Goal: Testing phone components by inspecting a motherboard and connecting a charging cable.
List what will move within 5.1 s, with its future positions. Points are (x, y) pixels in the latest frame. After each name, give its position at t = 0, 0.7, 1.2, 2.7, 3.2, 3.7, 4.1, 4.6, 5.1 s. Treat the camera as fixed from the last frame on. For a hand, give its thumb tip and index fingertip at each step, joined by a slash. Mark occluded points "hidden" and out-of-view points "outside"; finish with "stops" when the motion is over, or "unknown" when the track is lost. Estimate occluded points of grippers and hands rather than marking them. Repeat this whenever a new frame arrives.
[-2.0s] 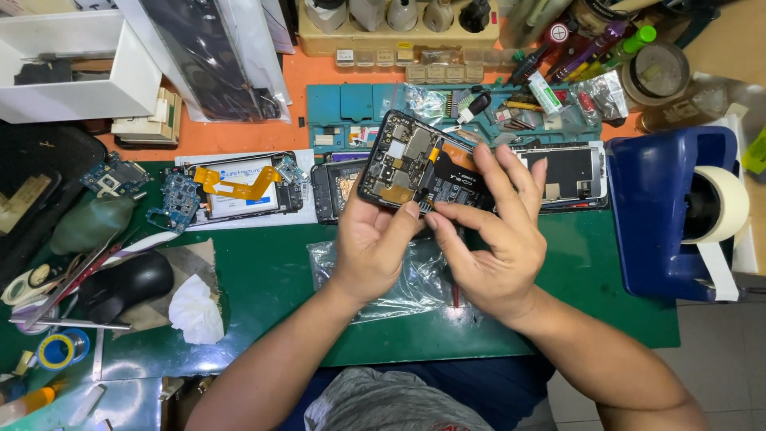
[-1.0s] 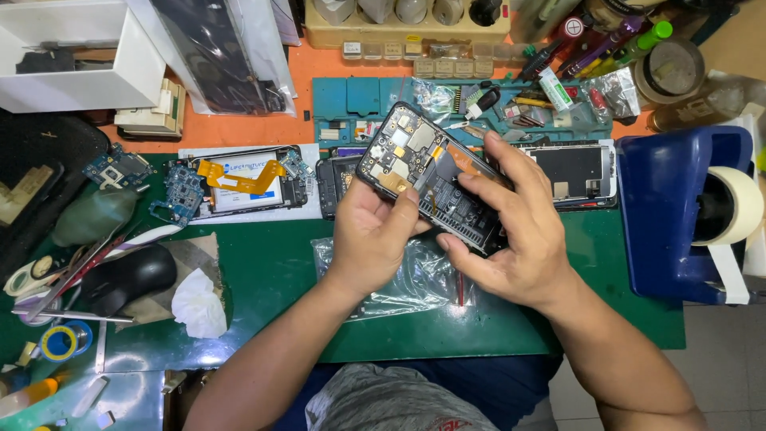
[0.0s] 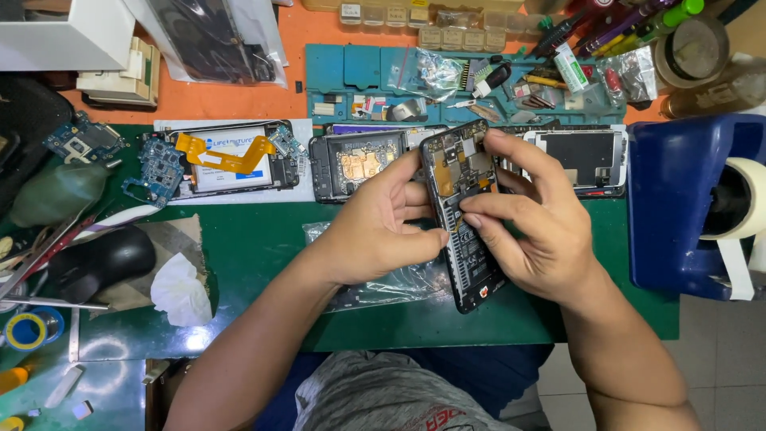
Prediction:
black smartphone with exposed back: (466, 213) (469, 211) (487, 193) (470, 209) (470, 213) (475, 214) (477, 215) (478, 215) (488, 192)
left hand: (448, 237)/(455, 158) (445, 237)/(462, 178) (453, 202)/(472, 160) (451, 214)/(489, 172) (453, 217)/(490, 181) (460, 218)/(495, 179) (459, 220)/(499, 189) (462, 220)/(498, 186) (456, 208)/(480, 159)
right hand: (476, 213)/(467, 204) (478, 213)/(478, 198) (492, 194)/(505, 169) (484, 210)/(485, 207) (473, 210)/(493, 190) (474, 210)/(495, 184) (474, 213)/(498, 184) (471, 212)/(497, 185) (501, 201)/(606, 116)

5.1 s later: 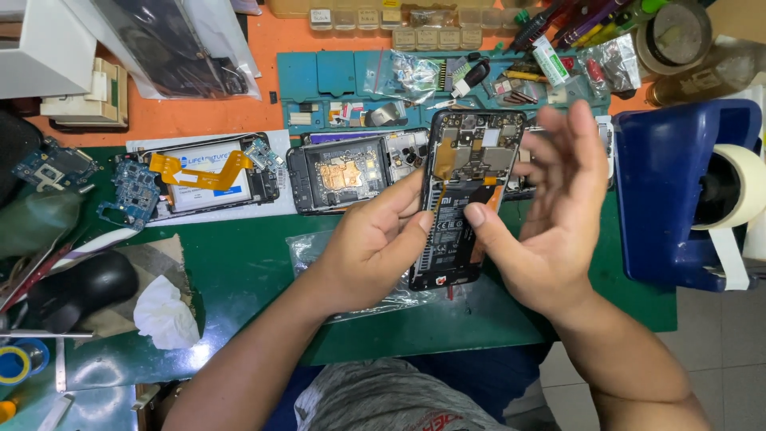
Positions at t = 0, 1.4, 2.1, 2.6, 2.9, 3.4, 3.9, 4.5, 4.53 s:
left hand: (431, 217)/(454, 164) (437, 227)/(457, 164) (442, 229)/(463, 173) (441, 228)/(465, 171) (440, 226)/(466, 173) (441, 227)/(466, 174) (442, 227)/(466, 177) stops
right hand: (479, 207)/(579, 114) (458, 210)/(514, 114) (457, 212)/(511, 115) (456, 216)/(514, 116) stops

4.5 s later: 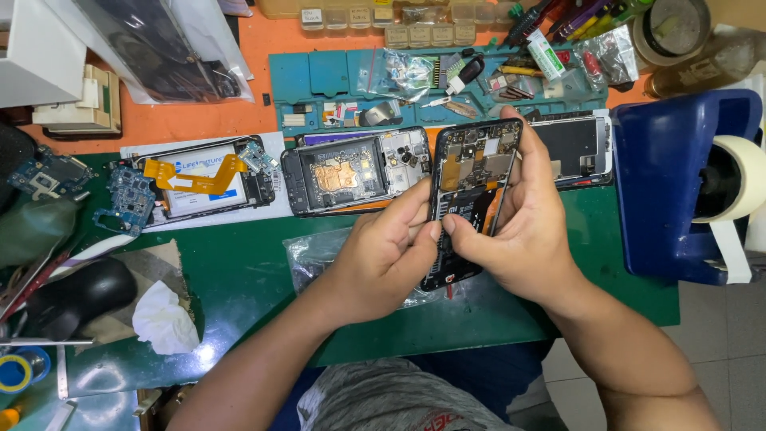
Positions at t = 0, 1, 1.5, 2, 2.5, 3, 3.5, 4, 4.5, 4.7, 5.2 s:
black smartphone with exposed back: (469, 204) (470, 204) (469, 206) (473, 212) (448, 192) (439, 185) (430, 244) (423, 259) (429, 260) (417, 240) (405, 225)
left hand: (436, 228)/(459, 180) (438, 224)/(463, 174) (450, 224)/(469, 178) (456, 237)/(478, 195) (427, 218)/(429, 154) (405, 190)/(410, 175) (425, 276)/(418, 256) (427, 292)/(418, 265) (432, 288)/(421, 263) (429, 257)/(416, 238) (417, 241)/(405, 225)
right hand: (448, 217)/(506, 111) (451, 218)/(505, 110) (465, 203)/(495, 128) (472, 206)/(496, 166) (457, 208)/(473, 140) (429, 276)/(475, 138) (451, 284)/(426, 199) (440, 287)/(413, 219) (442, 288)/(412, 225) (445, 264)/(405, 229) (444, 250)/(414, 249)

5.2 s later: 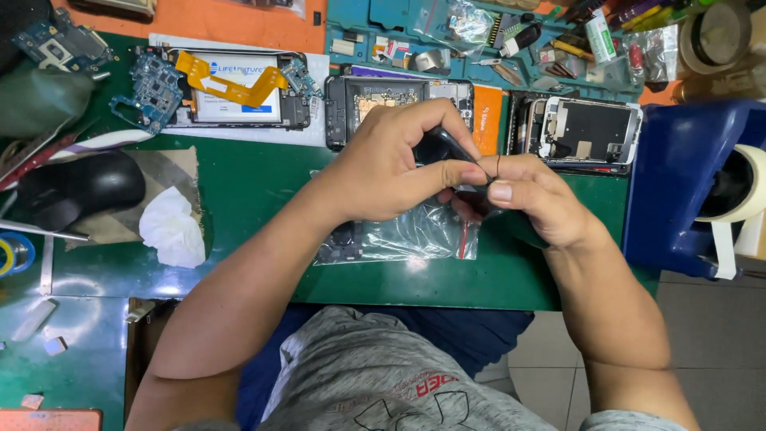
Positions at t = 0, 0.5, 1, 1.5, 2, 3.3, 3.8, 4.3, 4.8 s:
black smartphone with exposed back: (461, 162) (459, 164) (461, 164) (464, 165) (470, 169) (477, 134) (471, 123) (459, 117) (461, 95)
braided multi-head charging cable: hidden hidden hidden hidden hidden (763, 277) (658, 323) (764, 298) (761, 154)
left hand: (482, 172)/(471, 155) (482, 175)/(468, 158) (485, 177)/(471, 160) (485, 182)/(473, 162) (491, 183)/(481, 163) (440, 106)/(415, 82) (411, 77)/(405, 63) (391, 64)/(399, 64) (395, 50)/(400, 48)
right hand: (492, 193)/(451, 195) (495, 195)/(468, 205) (495, 198)/(467, 208) (495, 201)/(467, 208) (505, 199)/(463, 192) (740, 258)/outside (607, 329)/(594, 339) (723, 302)/(708, 272) (685, 138)/(673, 102)

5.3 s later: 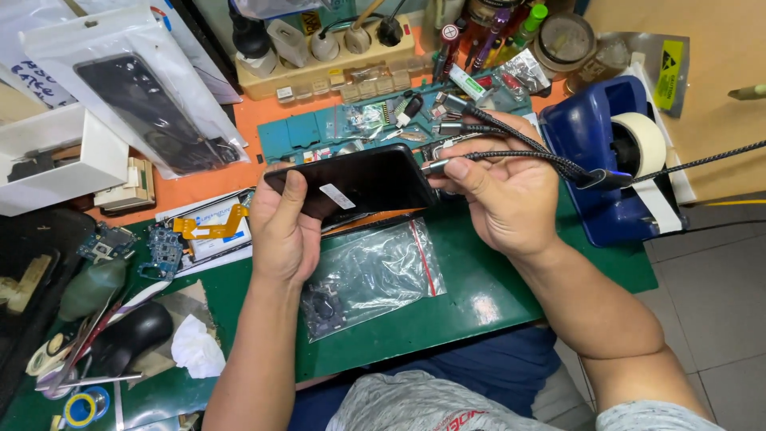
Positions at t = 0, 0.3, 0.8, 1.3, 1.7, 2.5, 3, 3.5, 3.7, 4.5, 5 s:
black smartphone with exposed back: (351, 183) (351, 184) (349, 181) (348, 181) (348, 182) (346, 184) (346, 185) (346, 186) (347, 185) (374, 180) (371, 179)
braided multi-head charging cable: (539, 152) (538, 151) (527, 153) (521, 158) (520, 160) (521, 162) (519, 164) (520, 164) (520, 164) (543, 141) (542, 141)
left hand: (292, 171)/(294, 170) (293, 171)/(293, 169) (297, 173)/(293, 170) (299, 172)/(295, 169) (300, 174)/(293, 171) (300, 174)/(292, 171) (299, 174)/(292, 170) (300, 175)/(292, 171) (300, 176)/(292, 172) (332, 196)/(322, 177) (329, 195)/(321, 178)
right hand: (456, 161)/(474, 118) (456, 162)/(472, 119) (444, 157)/(460, 119) (436, 161)/(458, 112) (430, 169)/(450, 116) (429, 173)/(446, 120) (429, 173)/(447, 122) (429, 174)/(447, 123) (429, 170)/(448, 118) (462, 153)/(486, 100) (460, 153)/(481, 102)

